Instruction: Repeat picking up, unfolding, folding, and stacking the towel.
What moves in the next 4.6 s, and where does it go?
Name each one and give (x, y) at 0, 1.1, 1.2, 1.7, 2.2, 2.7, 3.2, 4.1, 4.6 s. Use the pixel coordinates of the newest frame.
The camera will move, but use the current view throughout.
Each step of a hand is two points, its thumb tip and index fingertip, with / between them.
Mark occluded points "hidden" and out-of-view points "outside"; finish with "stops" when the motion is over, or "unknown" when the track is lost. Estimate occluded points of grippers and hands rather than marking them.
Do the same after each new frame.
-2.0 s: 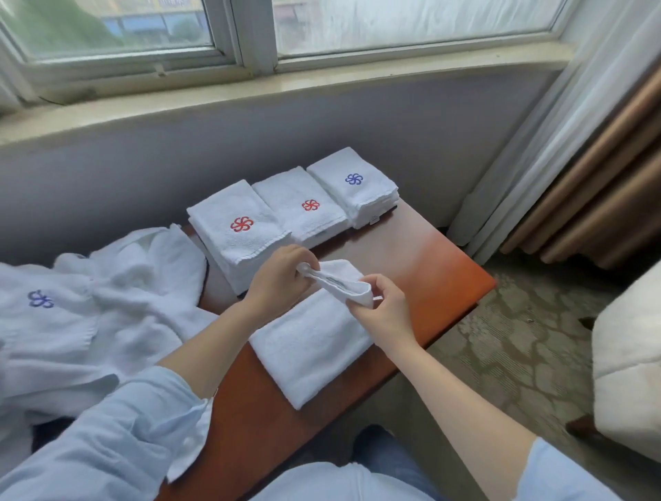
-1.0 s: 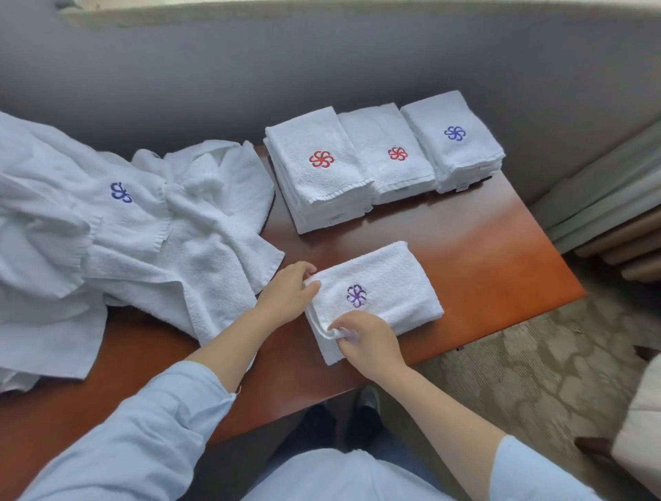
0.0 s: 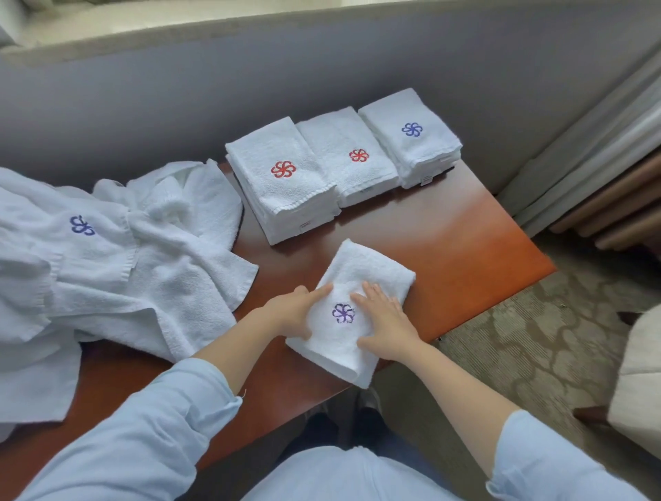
white towel with purple flower: (351, 310) (377, 315) (378, 315) (382, 324) (386, 314) (398, 230) (376, 130) (352, 140) (345, 132)
left hand: (306, 332)/(330, 283) (350, 340)/(359, 265) (352, 342)/(351, 270) (352, 353)/(349, 292) (354, 343)/(356, 272) (357, 263)/(368, 190) (346, 169)/(348, 104) (333, 168)/(323, 133) (320, 195)/(292, 163)
right hand: (361, 337)/(353, 289) (395, 338)/(392, 277) (400, 345)/(399, 287) (404, 357)/(406, 306) (418, 353)/(412, 295) (432, 273)/(431, 210) (419, 154)/(399, 106) (387, 157)/(367, 127) (351, 181)/(317, 147)

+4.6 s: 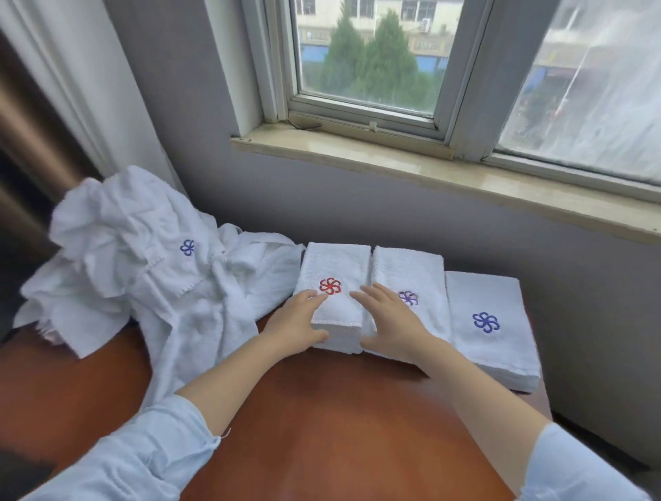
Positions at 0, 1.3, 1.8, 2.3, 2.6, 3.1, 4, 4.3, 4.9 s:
white towel with blue flower: (160, 243) (166, 243) (159, 237) (167, 240) (206, 279) (282, 349) (263, 440) (259, 422) (305, 416)
left hand: (327, 331)/(326, 289) (144, 213)/(141, 191) (137, 211)/(124, 197) (141, 207)/(145, 176) (187, 246)/(180, 252) (261, 363)/(266, 341) (346, 455)/(352, 444) (365, 436)/(383, 427) (418, 452)/(438, 414)
right hand: (362, 337)/(351, 289) (174, 227)/(190, 208) (172, 202)/(173, 205) (140, 177)/(128, 183) (188, 224)/(194, 234) (328, 341)/(326, 336) (405, 477)/(395, 450) (409, 480)/(418, 447) outside/(479, 436)

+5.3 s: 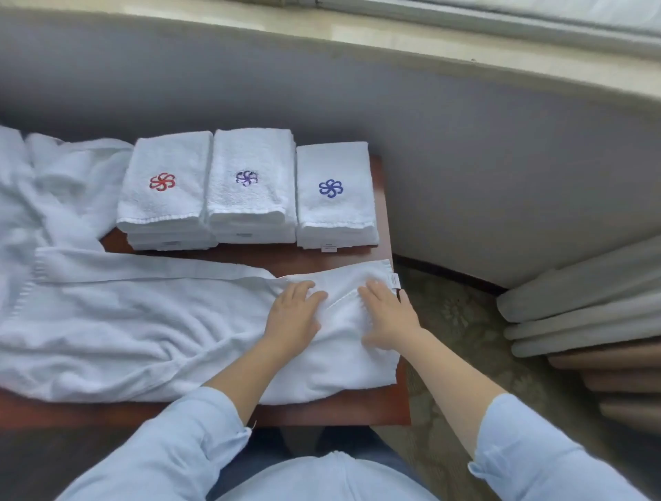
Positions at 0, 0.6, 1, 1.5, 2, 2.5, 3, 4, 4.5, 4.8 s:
white towel with blue flower: (201, 325) (181, 340) (173, 368) (171, 394) (188, 368) (171, 324) (169, 337) (179, 344) (140, 332) (131, 328)
left hand: (318, 319)/(324, 291) (288, 341)/(282, 338) (277, 450)/(279, 441) (165, 451)/(181, 421) (18, 391)/(25, 358) outside (65, 297)/(79, 275) (77, 259)/(91, 263) (54, 202)/(60, 206) (37, 182)/(46, 188)
right hand: (366, 334)/(361, 285) (353, 329)/(342, 336) (366, 443)/(355, 445) (221, 454)/(220, 412) (87, 370)/(88, 332) (62, 329)/(62, 297) (109, 296)/(109, 282) (157, 287)/(157, 269) (171, 245)/(177, 247) (161, 227)/(167, 226)

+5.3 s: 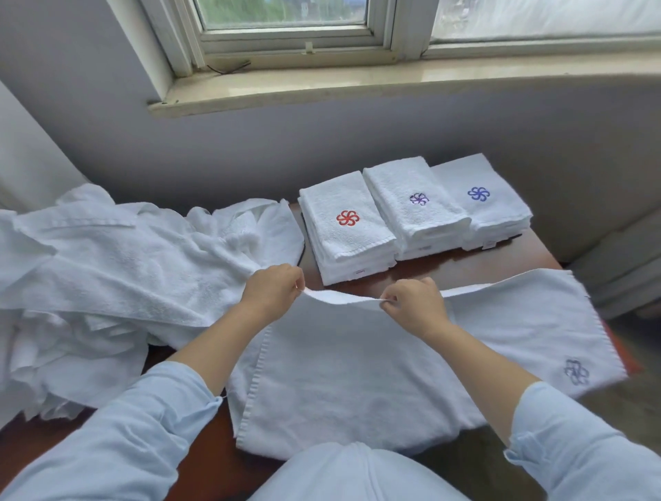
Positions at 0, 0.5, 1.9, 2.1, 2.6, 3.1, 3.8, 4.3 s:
white towel with blue flower: (413, 362) (407, 378) (413, 348) (419, 346) (438, 328) (474, 337) (440, 339) (434, 341)
left hand: (295, 282)/(299, 284) (282, 332)/(294, 334) (489, 308)/(501, 296) (484, 293)/(494, 281) (491, 269)/(499, 265) (513, 268)/(517, 263) (530, 326)/(536, 321) (504, 318)/(504, 288)
right hand: (386, 294)/(382, 298) (376, 356)/(368, 354) (560, 344)/(528, 308) (553, 321)/(521, 290) (536, 265)/(518, 244) (567, 246)/(559, 248) (586, 322)/(572, 312) (559, 323)/(534, 296)

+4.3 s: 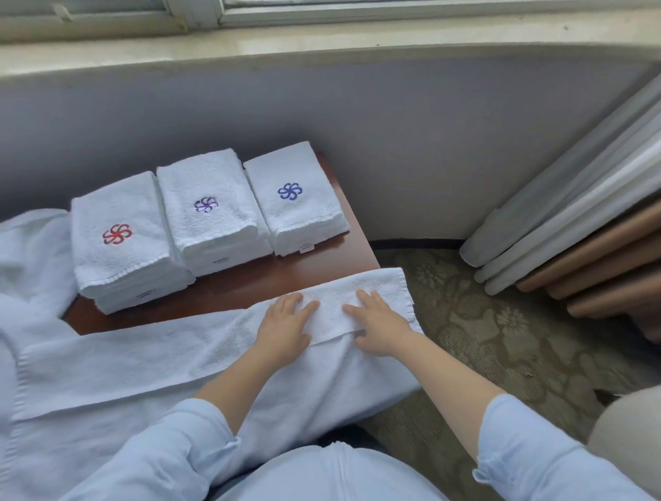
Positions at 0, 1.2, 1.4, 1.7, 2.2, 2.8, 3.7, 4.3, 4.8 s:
white towel with blue flower: (212, 372) (238, 379) (235, 383) (229, 386) (235, 385) (235, 380) (231, 378) (236, 402) (268, 395)
left hand: (307, 331)/(314, 297) (223, 350)/(237, 318) (222, 344)/(237, 328) (233, 340)/(236, 340) (250, 313)/(260, 303) (230, 305)/(236, 284) (300, 362)/(288, 327) (350, 447)/(339, 404) (413, 424)/(408, 382)
right hand: (359, 333)/(344, 302) (308, 317)/(297, 313) (306, 309)/(299, 310) (305, 305)/(298, 304) (315, 315)/(308, 306) (313, 311)/(299, 280) (359, 343)/(354, 308) (423, 436)/(416, 395) (456, 405)/(463, 368)

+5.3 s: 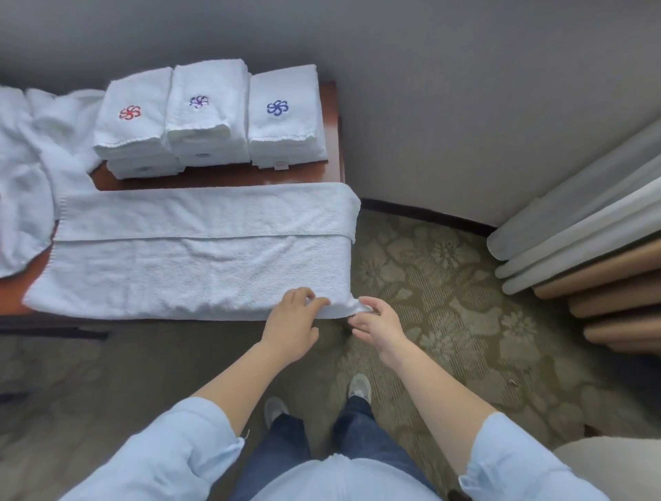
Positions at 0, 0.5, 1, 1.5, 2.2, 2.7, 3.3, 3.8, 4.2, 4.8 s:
white towel with blue flower: (207, 251) (206, 252) (204, 255) (189, 257) (185, 215) (196, 205) (191, 214) (188, 220) (174, 222) (143, 211)
left hand: (315, 325)/(327, 298) (318, 322)/(327, 297) (327, 327)/(326, 299) (298, 289)/(291, 301) (295, 191)/(287, 198) (303, 190)/(295, 191) (220, 223)/(221, 215) (87, 256)/(90, 248) (70, 249)/(79, 238) (53, 212)/(54, 215)
right hand: (355, 323)/(358, 303) (361, 323)/(362, 302) (363, 315)/(353, 312) (355, 265)/(354, 261) (367, 196)/(358, 194) (340, 210)/(353, 195) (265, 222)/(264, 201) (145, 233)/(142, 222) (110, 240)/(115, 241) (91, 200)/(91, 201)

